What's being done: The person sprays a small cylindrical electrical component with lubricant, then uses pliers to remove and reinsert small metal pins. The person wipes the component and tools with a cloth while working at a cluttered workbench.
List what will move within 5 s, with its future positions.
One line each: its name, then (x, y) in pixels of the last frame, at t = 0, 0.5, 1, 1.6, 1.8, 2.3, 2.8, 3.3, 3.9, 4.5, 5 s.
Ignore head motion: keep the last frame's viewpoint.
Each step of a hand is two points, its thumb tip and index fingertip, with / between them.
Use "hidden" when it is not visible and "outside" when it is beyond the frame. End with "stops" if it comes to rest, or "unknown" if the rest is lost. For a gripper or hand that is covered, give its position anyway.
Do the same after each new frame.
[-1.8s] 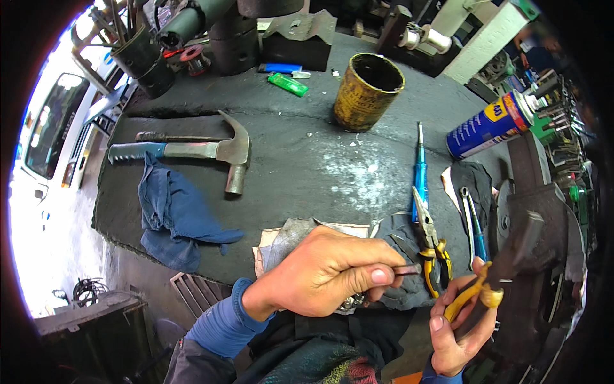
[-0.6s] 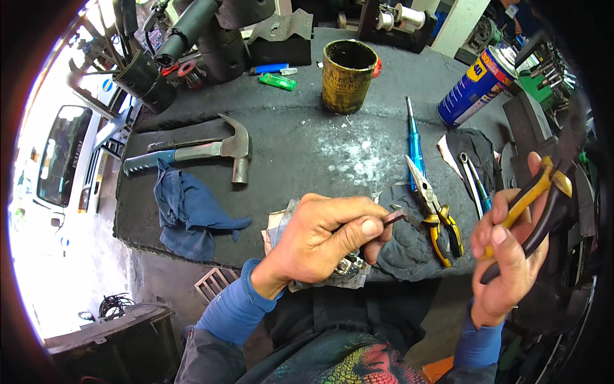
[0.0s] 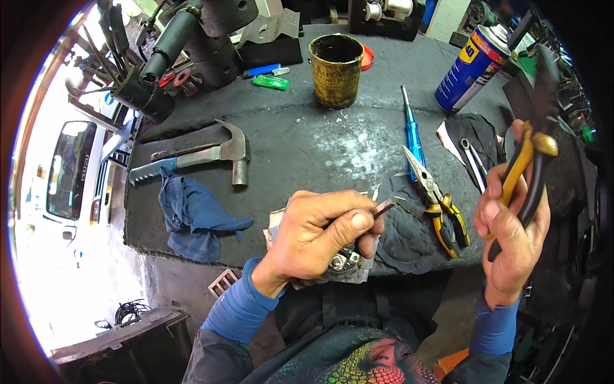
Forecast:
yellow and black combination pliers: (537, 142) (448, 181) (404, 194) (406, 189) (485, 141) (530, 123) (507, 186) (517, 192) (457, 207) (428, 201) (454, 156)
short metal punch: (379, 209) (371, 205) (364, 201) (365, 198) (380, 199) (395, 197) (416, 210) (409, 217) (396, 211) (381, 208) (378, 205)
cylindrical starter solenoid: (344, 258) (341, 258) (338, 259) (340, 258) (349, 256) (354, 254) (366, 264) (360, 270) (358, 267) (348, 264) (347, 260)
left hand: (369, 214)/(375, 227) (363, 212)/(369, 226) (360, 213)/(367, 226) (357, 210)/(365, 226) (368, 211)/(374, 225) (378, 211)/(389, 222) (391, 224)/(412, 230) (382, 225)/(389, 242) (373, 222)/(388, 222) (365, 218)/(376, 227) (363, 217)/(373, 229)
right hand: (468, 227)/(483, 153) (455, 232)/(453, 155) (446, 239)/(427, 164) (445, 235)/(421, 163) (467, 211)/(469, 133) (496, 200)/(504, 128) (458, 236)/(496, 160) (461, 234)/(507, 162) (464, 239)/(448, 157) (454, 234)/(430, 155) (454, 223)/(438, 141)

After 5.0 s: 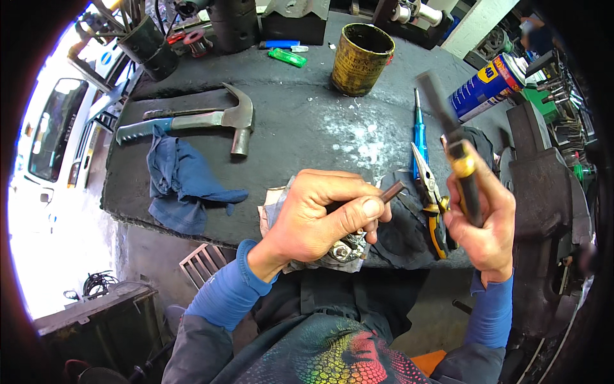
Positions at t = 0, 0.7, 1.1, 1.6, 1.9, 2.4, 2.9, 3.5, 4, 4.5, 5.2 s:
yellow and black combination pliers: (461, 161) (445, 154) (477, 134) (400, 186) (399, 185) (398, 216) (444, 230) (427, 255) (413, 273) stops
short metal punch: (388, 195) (373, 189) (373, 191) (367, 195) (362, 191) (383, 163) (314, 151) (309, 164) stops
cylindrical starter solenoid: (346, 247) (339, 248) (338, 249) (335, 251) (335, 248) (346, 232) (340, 226) (372, 220) (342, 245) (351, 247) (357, 247)
left hand: (377, 203)/(379, 218) (374, 207)/(369, 216) (372, 208)/(371, 217) (369, 212)/(366, 217) (368, 209)/(364, 216) (381, 177)/(380, 191) (308, 147)/(299, 126) (380, 239)/(370, 203) (358, 248)/(358, 223) (362, 249)/(362, 223) (362, 254)/(369, 228)
right hand: (452, 224)/(448, 145) (454, 214)/(445, 135) (456, 207)/(460, 129) (436, 226)/(409, 159) (434, 213)/(423, 139) (354, 268)/(380, 215) (404, 270)/(431, 243) (431, 275)/(436, 246) (422, 286)/(425, 270) (419, 287)/(422, 272) (417, 291)/(426, 276)

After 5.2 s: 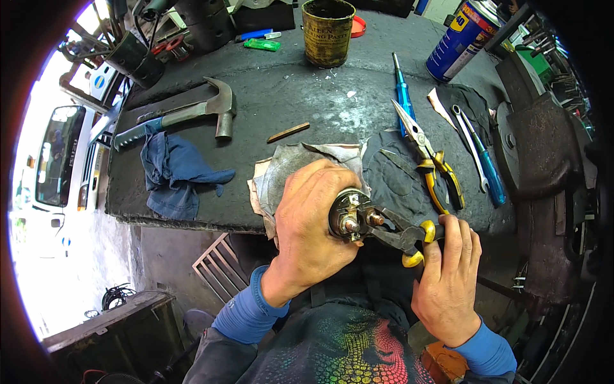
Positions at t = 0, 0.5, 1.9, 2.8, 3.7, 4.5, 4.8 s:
yellow and black combination pliers: (418, 243) (419, 238) (419, 242) (414, 204) (465, 143) stops
yellow and black needle-nose pliers: (430, 159) (430, 159) (430, 159) (430, 159) (461, 149) (424, 232) (423, 236)
cylindrical starter solenoid: (352, 215) (353, 210) (351, 215) (336, 190) (332, 180) (335, 186) (340, 191)
left hand: (357, 221)/(356, 187) (359, 214)/(361, 187) (347, 215)/(349, 185) (345, 207)/(346, 175) (348, 199)/(340, 170) (352, 199)/(340, 170) (355, 203)/(341, 175)
right hand: (425, 260)/(433, 242) (428, 253)/(437, 238) (426, 263)/(430, 240) (433, 218)/(434, 203) (452, 179)/(465, 172) (433, 256)/(441, 232) (434, 257)/(443, 242)

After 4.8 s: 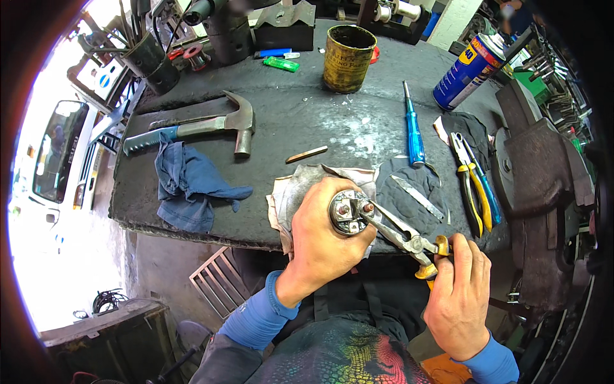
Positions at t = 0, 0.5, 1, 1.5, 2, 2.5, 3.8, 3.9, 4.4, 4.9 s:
yellow and black needle-nose pliers: (429, 254) (432, 252) (433, 258) (439, 250) (434, 249) (401, 242) hidden hidden hidden (398, 295)
cylindrical starter solenoid: (351, 212) (351, 215) (354, 223) (358, 216) (340, 220) hidden hidden hidden hidden (334, 163)
left hand: (367, 223)/(356, 197) (367, 227)/(356, 198) (367, 230)/(359, 201) (359, 225)/(364, 198) (340, 245)/(356, 213) (360, 203)/(347, 186) unknown
right hand: (437, 273)/(445, 259) (441, 270)/(450, 256) (442, 274)/(451, 262) (446, 264)/(455, 257) (444, 256)/(454, 250) (396, 279)/(406, 261) (371, 313)/(367, 312) (376, 318)/(369, 318) (381, 307)/(374, 310) (384, 308)/(376, 308)

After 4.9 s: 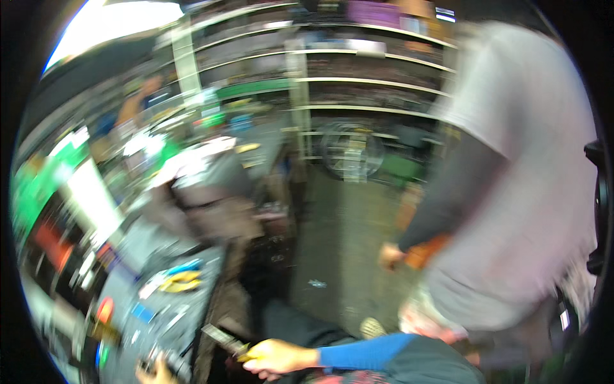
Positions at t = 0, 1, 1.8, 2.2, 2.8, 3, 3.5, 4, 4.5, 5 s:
yellow and black needle-nose pliers: (242, 351) (232, 358) (244, 352) (244, 357) (250, 358) (253, 359) (245, 364) (244, 366) stops
left hand: (168, 343)/(147, 349) (172, 361)/(157, 365) (172, 356)/(160, 361) (173, 357)/(158, 362) (172, 359)/(158, 362) (171, 360)/(157, 363) (164, 366)/(151, 368) (162, 361)/(159, 364) (158, 361)/(147, 369) (160, 364)/(151, 368)
right hand: (247, 363)/(253, 368) (236, 368)/(231, 368) (250, 364)/(246, 365) (250, 368)/(245, 368) (256, 368)/(250, 369) (257, 370)/(252, 371) (247, 383)/outside (239, 379)/(236, 379) (240, 382)/(238, 382) (245, 379)/(246, 383)

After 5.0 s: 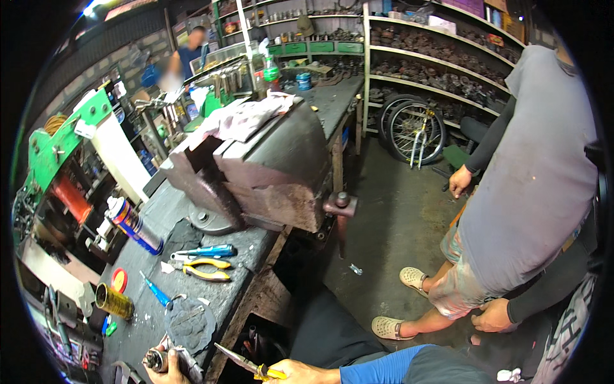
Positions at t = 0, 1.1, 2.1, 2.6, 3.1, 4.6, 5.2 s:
yellow and black needle-nose pliers: (261, 372) outside outside outside (240, 362) outside outside
cylindrical starter solenoid: (156, 360) (182, 369) (190, 371) (190, 365) (188, 352) (186, 368) (168, 375)
left hand: (170, 349)/(159, 351) (189, 354)/(171, 353) (192, 357)/(175, 356) (192, 355)/(175, 352) (198, 349)/(176, 345) (191, 356)/(174, 352) (183, 358)/(167, 356)
right hand: (262, 383)/outside outside outside outside (251, 366)/(267, 371) outside outside

